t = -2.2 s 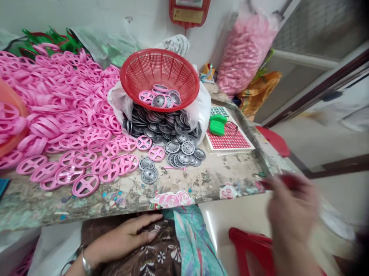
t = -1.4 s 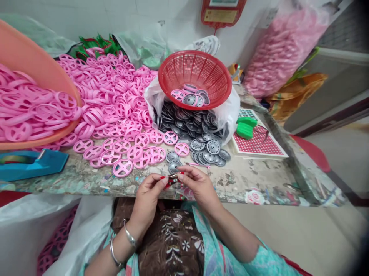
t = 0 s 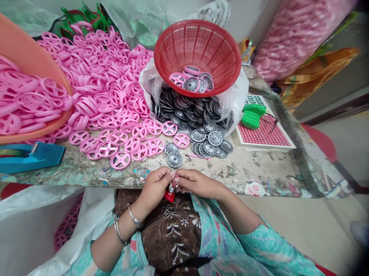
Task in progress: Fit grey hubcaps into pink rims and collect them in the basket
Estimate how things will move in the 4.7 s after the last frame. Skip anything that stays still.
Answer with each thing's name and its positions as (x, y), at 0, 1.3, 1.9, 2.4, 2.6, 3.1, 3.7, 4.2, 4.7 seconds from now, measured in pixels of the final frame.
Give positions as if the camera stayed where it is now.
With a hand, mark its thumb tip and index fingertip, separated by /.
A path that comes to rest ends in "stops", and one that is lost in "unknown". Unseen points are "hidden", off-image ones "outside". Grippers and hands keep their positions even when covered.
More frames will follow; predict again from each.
red candy wrapper: (171, 190) (167, 184) (166, 177) (173, 166) (173, 166) (169, 179) (172, 186) (166, 188) (159, 175)
left hand: (176, 172)/(173, 183) (173, 164)/(169, 176) (171, 160)/(169, 166) (170, 165)/(169, 168) (170, 164)/(170, 164) (172, 168)/(169, 173) (177, 176)/(174, 188) (172, 169)/(169, 178) (160, 158)/(158, 167)
right hand: (174, 180)/(174, 187) (172, 175)/(175, 183) (173, 169)/(173, 176) (177, 169)/(176, 161) (176, 170)/(178, 169) (171, 175)/(171, 179) (174, 187)/(178, 194) (171, 182)/(172, 185) (165, 188)/(167, 188)

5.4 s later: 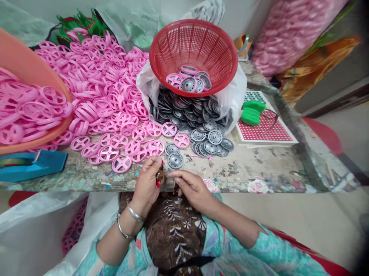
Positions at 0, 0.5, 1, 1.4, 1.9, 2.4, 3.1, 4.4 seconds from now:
red candy wrapper: (160, 176) (166, 184) (167, 184) (165, 184) (165, 180) (166, 179) (175, 177) (170, 183)
brown candy: (160, 176) (164, 176) (168, 177) (171, 178) hidden hidden hidden hidden
left hand: (164, 159)/(160, 165) (168, 163)/(167, 172) (169, 165)/(169, 175) (171, 163)/(167, 170) (172, 163)/(169, 171) (171, 163)/(168, 171) (172, 164)/(167, 167) (173, 167)/(169, 171)
right hand: (176, 179)/(167, 176) (169, 186)/(163, 177) (169, 187)/(165, 178) (172, 183)/(171, 176) unknown

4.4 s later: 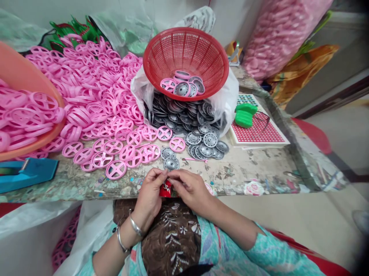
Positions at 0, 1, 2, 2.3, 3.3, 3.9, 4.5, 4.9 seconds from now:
red candy wrapper: (166, 189) (178, 179) (313, 158) (312, 159) (308, 161) (303, 155) (298, 143) (287, 131)
left hand: (169, 172)/(164, 176) (175, 174)/(174, 170) (190, 181)/(188, 180) (196, 182)/(193, 181) (197, 182)/(193, 182) (194, 181)/(191, 181) stops
right hand: (173, 181)/(165, 178) (183, 178)/(179, 167) (309, 159)/(312, 155) (316, 157)/(318, 155) (334, 173)/(337, 172) (305, 157)/(306, 161) (303, 147)/(299, 147) (288, 130)/(287, 128)

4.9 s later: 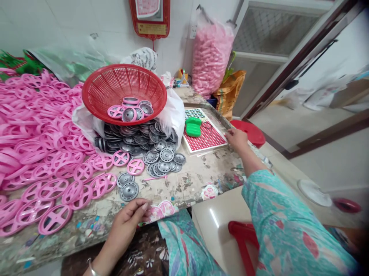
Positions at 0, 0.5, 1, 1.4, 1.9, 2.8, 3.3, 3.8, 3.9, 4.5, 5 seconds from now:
red candy wrapper: (227, 134) (231, 142) stops
pink rim: (104, 184) (104, 184) (104, 184) (104, 184) (104, 184) (103, 184) (95, 177) (97, 180) (97, 179) (107, 183) (107, 188)
grey hubcap: (129, 191) (129, 191) (129, 191) (129, 191) (129, 191) (129, 191) (129, 191) (125, 194) (127, 193) (105, 182) (105, 187)
left hand: (147, 204)/(149, 204) (149, 202)/(149, 203) (150, 200)/(149, 204) (150, 200)/(150, 204) (101, 219)/(106, 219) (101, 193)/(104, 193) (81, 179)/(82, 179) (81, 184)/(80, 182) (81, 184)/(80, 183) (91, 186)/(94, 182) (99, 185)/(96, 184)
right hand: (227, 134)/(227, 132) (240, 143)/(238, 140) (248, 153)/(250, 148) (237, 149)/(239, 142) (143, 187)/(143, 186) (136, 168)/(133, 163) (129, 175)/(130, 166) (128, 194)/(124, 187) (128, 195)/(124, 187) (105, 174)/(114, 172) (105, 183)/(105, 176)

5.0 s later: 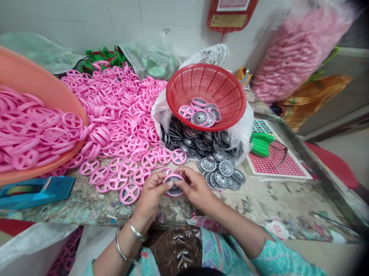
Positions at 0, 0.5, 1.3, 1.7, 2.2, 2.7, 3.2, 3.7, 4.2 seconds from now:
pink rim: (174, 185) (175, 179) (185, 110) stops
grey hubcap: (174, 184) (175, 179) (185, 109) stops
pink rim: (179, 156) (179, 156) (178, 156) (177, 155) (183, 160) (175, 175) (170, 173) (175, 178) (175, 181)
grey hubcap: hidden hidden hidden hidden (180, 163) (176, 176) (178, 176) (176, 177) (175, 180)
left hand: (174, 182)/(169, 179) (175, 183)/(172, 171) (174, 182)/(178, 179) (173, 181)/(177, 178) (168, 172)/(168, 165) (171, 176)/(169, 172) (166, 175)/(163, 174) (170, 179)/(168, 175) (178, 183)/(171, 175)
right hand: (177, 181)/(175, 174) (177, 174)/(174, 169) (187, 165)/(179, 158) (180, 159)/(176, 156) (183, 163)/(180, 163) (180, 171)/(177, 162) (182, 178)/(175, 173) (181, 174)/(174, 165) (176, 177)/(173, 174)

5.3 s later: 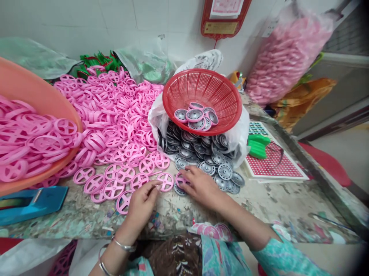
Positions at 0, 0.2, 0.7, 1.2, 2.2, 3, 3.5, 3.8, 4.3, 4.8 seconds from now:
pink rim: (182, 180) (182, 181) (164, 183) (171, 186) (192, 120) (192, 120) (192, 120) (192, 120) (192, 120) hidden
grey hubcap: (180, 189) (180, 189) (181, 188) (177, 182) (192, 119) (192, 119) (192, 119) (192, 119) (192, 119) hidden
pink rim: (165, 182) (165, 182) (165, 182) (165, 182) (165, 182) (168, 180) (172, 184) (169, 188) (168, 188) (194, 123)
grey hubcap: hidden hidden hidden hidden hidden (175, 175) (172, 185) (170, 189) (168, 187) (194, 123)
left hand: (161, 188)/(162, 182) (166, 191)/(166, 185) (158, 184)/(157, 180) (167, 186)/(165, 180) (161, 189)/(161, 184) (163, 179)/(163, 178) (170, 185)/(165, 180) (170, 188)/(164, 185) (166, 186)/(162, 185) (151, 182)/(149, 177)
right hand: (181, 186)/(179, 173) (182, 189)/(179, 174) (179, 194)/(176, 182) (183, 176)/(180, 173) (198, 146)/(198, 132) (182, 170)/(178, 168) (175, 180)/(173, 171) (173, 185)/(169, 180) (176, 178)/(170, 179) (207, 137)/(208, 122)

